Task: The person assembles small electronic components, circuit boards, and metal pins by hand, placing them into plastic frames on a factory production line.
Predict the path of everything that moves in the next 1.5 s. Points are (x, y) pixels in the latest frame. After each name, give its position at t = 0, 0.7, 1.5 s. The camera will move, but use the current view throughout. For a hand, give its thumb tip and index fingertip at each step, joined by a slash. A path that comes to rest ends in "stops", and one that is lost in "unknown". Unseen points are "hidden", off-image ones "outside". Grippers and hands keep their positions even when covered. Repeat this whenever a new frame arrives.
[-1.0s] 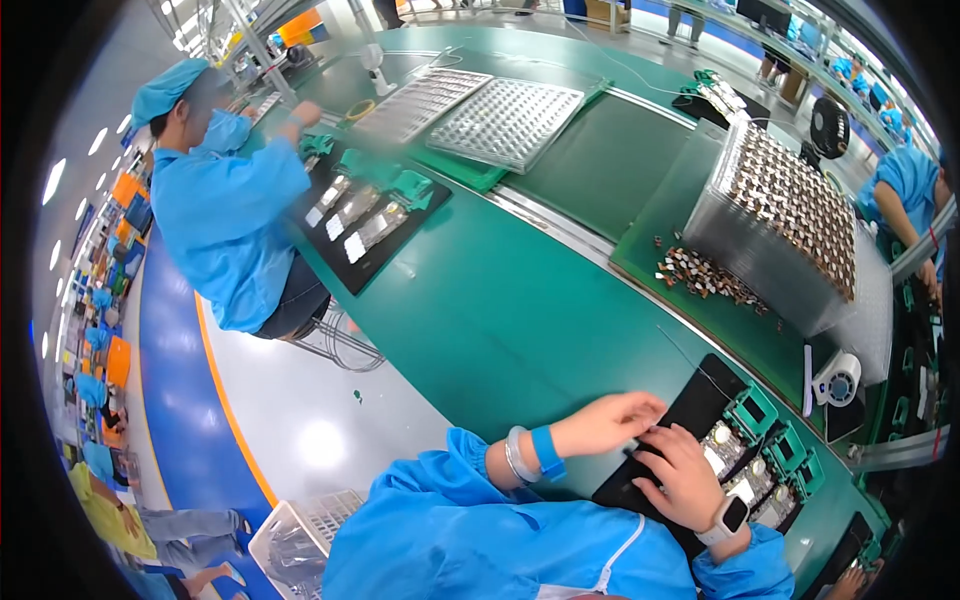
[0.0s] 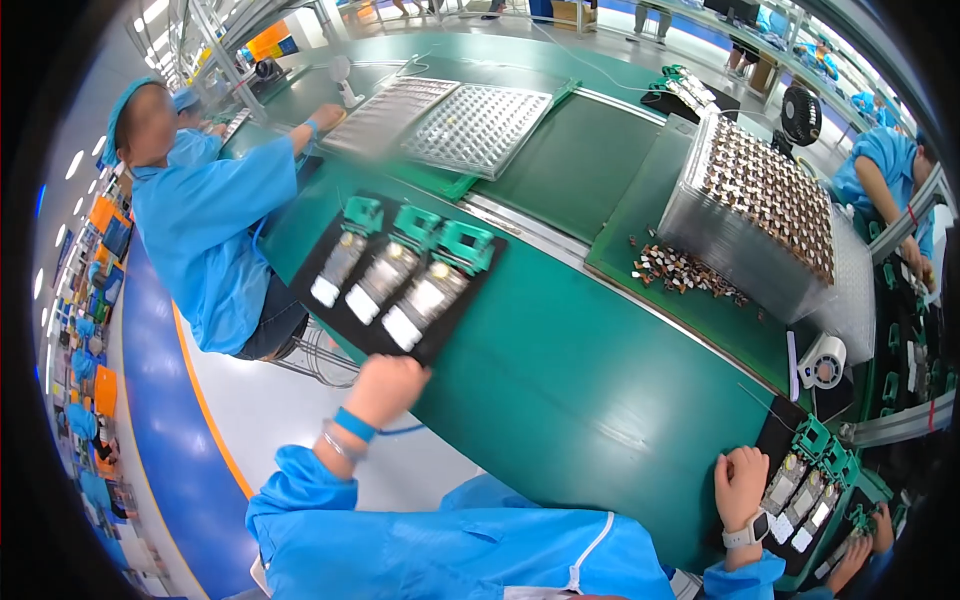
black tray with three circuit board assemblies: (393, 274) (627, 418) (630, 410)
circuit board with green plastic frame: (345, 253) (597, 395) (600, 389)
left hand: (424, 376)/(404, 382) (629, 449)/(614, 446) (611, 391)/(603, 368)
right hand: (720, 461)/(727, 470) (731, 460)/(732, 448) (676, 285)/(678, 284)

